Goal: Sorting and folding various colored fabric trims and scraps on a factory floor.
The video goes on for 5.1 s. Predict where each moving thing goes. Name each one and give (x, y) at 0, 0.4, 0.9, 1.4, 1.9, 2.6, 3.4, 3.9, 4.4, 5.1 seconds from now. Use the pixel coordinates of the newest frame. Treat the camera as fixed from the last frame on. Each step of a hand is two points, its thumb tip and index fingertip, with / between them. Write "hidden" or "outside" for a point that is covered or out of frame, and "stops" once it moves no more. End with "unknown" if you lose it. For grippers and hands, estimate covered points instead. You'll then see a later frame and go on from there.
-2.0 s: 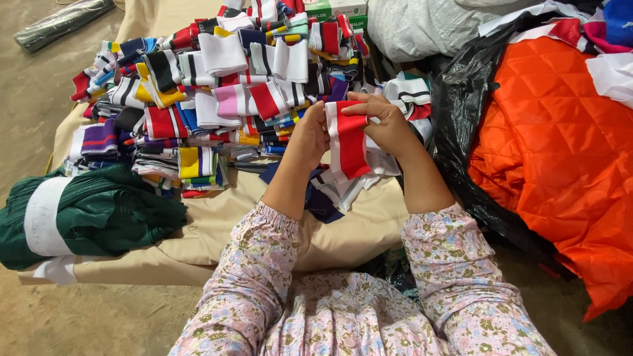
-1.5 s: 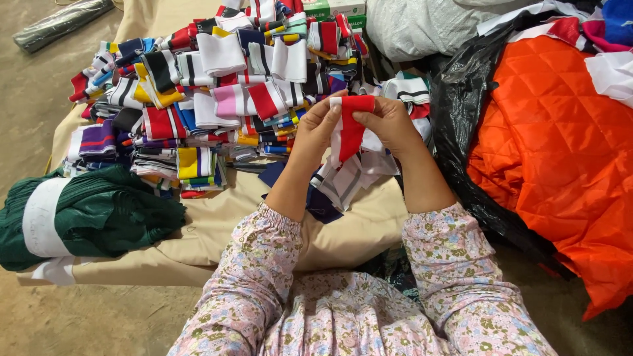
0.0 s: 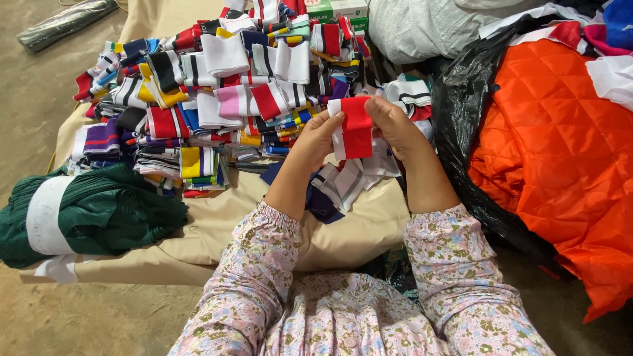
red and white fabric trim: (351, 128) (364, 118) (341, 123) (347, 116) (355, 110) (320, 98) (249, 83) stops
red, black and white striped trim: (344, 182) (344, 182) (344, 182) (344, 182) (344, 182) (344, 182) (344, 182) (344, 182) (359, 149) (346, 162)
left hand: (341, 113)/(346, 110) (352, 121)/(355, 122) (320, 112)/(333, 113) (339, 115)/(341, 106) (348, 121)/(344, 103) (315, 101)/(316, 91) (247, 82)/(244, 65) (269, 83)/(246, 52) (349, 129)/(350, 112) (348, 131)/(353, 130)
right hand: (368, 99)/(357, 96) (366, 102)/(367, 96) (355, 130)/(343, 117) (357, 113)/(359, 102) (363, 114)/(360, 105) (360, 109)/(361, 92) (369, 103)/(367, 88) (362, 126)/(372, 118) (371, 96)/(367, 106) (366, 123)/(359, 128)

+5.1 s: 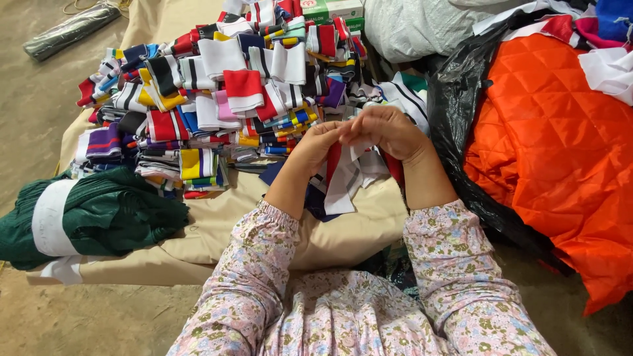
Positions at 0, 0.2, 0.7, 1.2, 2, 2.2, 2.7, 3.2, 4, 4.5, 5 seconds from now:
brown and white fabric trim: hidden (355, 156) (343, 159) (356, 140) (313, 99) (299, 97) (306, 126) (335, 98) (299, 106) (327, 102) (331, 145)
red, black and white striped trim: (338, 160) (350, 120) (334, 108) (366, 155) (366, 151) (368, 146) (356, 177) stops
left hand: (346, 130)/(351, 129) (329, 118)/(332, 114) (272, 114)/(277, 115) (337, 119)/(346, 109) (301, 99)/(306, 95) (280, 96)/(282, 88) (260, 94)/(266, 80) (299, 106)/(297, 86) (261, 111)/(248, 80) (224, 111)/(214, 99) (314, 127)/(324, 144)
right hand: (362, 122)/(356, 127) (377, 109)/(372, 93) (380, 131)/(375, 118) (373, 93)/(369, 90) (411, 91)/(404, 90) (429, 86)/(423, 79) (333, 148)/(333, 117) (402, 83)/(397, 88) (377, 109)/(372, 107) (443, 82)/(439, 73) (396, 94)/(410, 61)

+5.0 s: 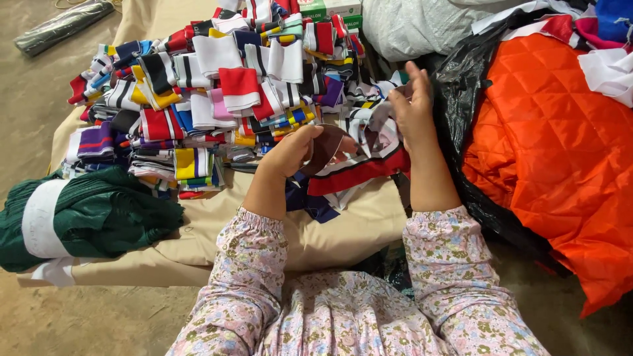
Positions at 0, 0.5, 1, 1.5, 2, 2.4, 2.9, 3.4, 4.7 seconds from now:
brown and white fabric trim: (328, 145) (338, 156) (340, 139) (351, 128) (330, 95) (332, 135) (350, 126) (342, 149) (342, 135)
left hand: (311, 127)/(321, 144) (341, 143)/(346, 153) (344, 129)/(333, 99) (335, 155)/(338, 161) (268, 105)/(283, 95) (321, 117)/(330, 111) (306, 108)/(316, 107) (328, 141)/(339, 137) (330, 120)/(336, 120)
right hand: (392, 95)/(406, 63) (339, 136)/(334, 131) (347, 128)/(343, 130) (395, 86)/(386, 91) (424, 82)/(422, 85) (350, 113)/(348, 117) (384, 93)/(384, 98) (346, 129)/(339, 123) (359, 118)/(354, 108)

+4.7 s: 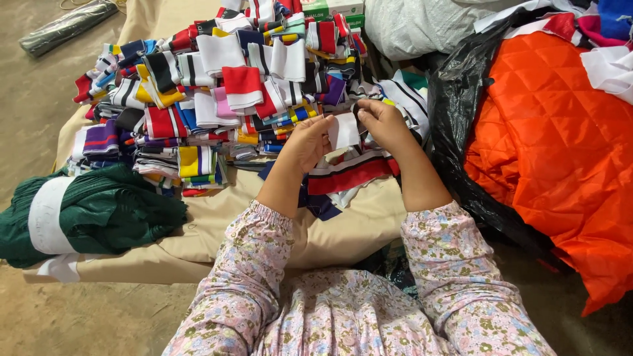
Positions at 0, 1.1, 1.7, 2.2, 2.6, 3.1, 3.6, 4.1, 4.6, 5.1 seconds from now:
brown and white fabric trim: (343, 132) (353, 124) (368, 134) (368, 133) (323, 119) (343, 147) (360, 138) (357, 138) (358, 136) (372, 134)
left hand: (332, 116)/(337, 116) (345, 123)/(351, 121) (295, 110)/(318, 97) (366, 166)/(367, 166) (249, 159)/(261, 148) (287, 171)/(292, 138) (360, 129)/(363, 131) (357, 123)/(361, 133) (364, 128)/(364, 128) (373, 142)/(371, 143)
right hand: (360, 115)/(356, 104) (351, 108)/(361, 122) (408, 76)/(400, 82) (419, 74)/(410, 76) (440, 73)/(429, 70) (382, 82)/(377, 91) (381, 87)/(376, 96) (368, 95)/(370, 104) (380, 91)/(377, 96) (404, 76)/(401, 82)

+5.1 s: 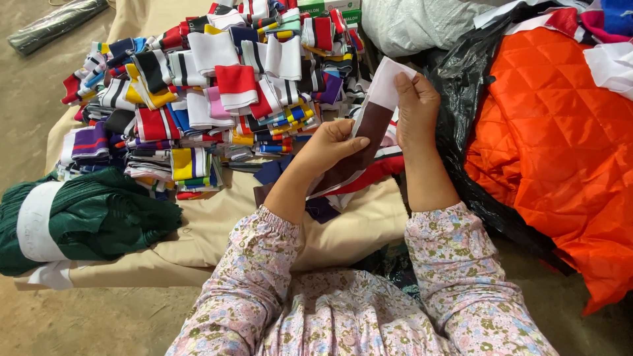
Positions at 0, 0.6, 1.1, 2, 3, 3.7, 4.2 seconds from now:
brown and white fabric trim: (368, 133) (344, 153) (338, 148) (376, 142) (353, 160) (356, 156) (349, 161)
left hand: (370, 141)/(368, 142) (341, 113)/(347, 120) (332, 106)/(339, 108) (371, 155)/(376, 149) (345, 113)/(356, 125) (352, 122)/(357, 133) (341, 114)/(347, 127)
right hand: (399, 74)/(397, 81) (350, 113)/(353, 108) (340, 124)/(340, 114) (419, 75)/(414, 73) (351, 110)/(347, 102) (364, 96)/(361, 97) (344, 119)/(346, 115)

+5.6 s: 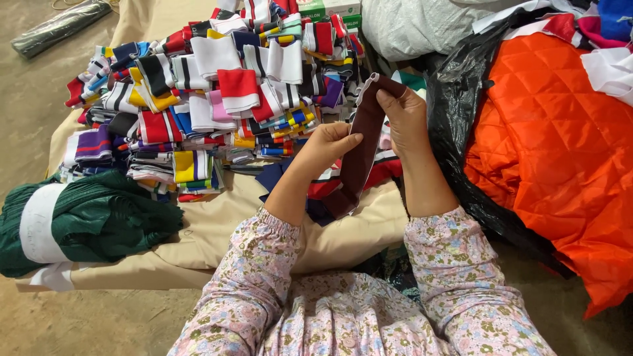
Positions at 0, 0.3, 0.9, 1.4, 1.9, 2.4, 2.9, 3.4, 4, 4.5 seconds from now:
brown and white fabric trim: (361, 146) (356, 151) (350, 155) (346, 151) (344, 147) (359, 136) (353, 142) (343, 141) (358, 131) (346, 134)
left hand: (358, 135)/(363, 136) (358, 128)/(361, 136) (350, 126)/(354, 133) (332, 113)/(338, 110) (339, 115)/(349, 105) (360, 128)/(364, 126) (346, 119)/(353, 126) (332, 111)/(338, 111) (346, 122)/(352, 116) (340, 114)/(342, 122)
right hand: (379, 94)/(378, 85) (362, 109)/(363, 101) (351, 118)/(353, 111) (348, 131)/(340, 115) (348, 123)/(344, 122) (368, 96)/(364, 92) (354, 110)/(353, 103) (358, 133)/(336, 116) (362, 106)/(360, 103) (352, 122)/(349, 111)

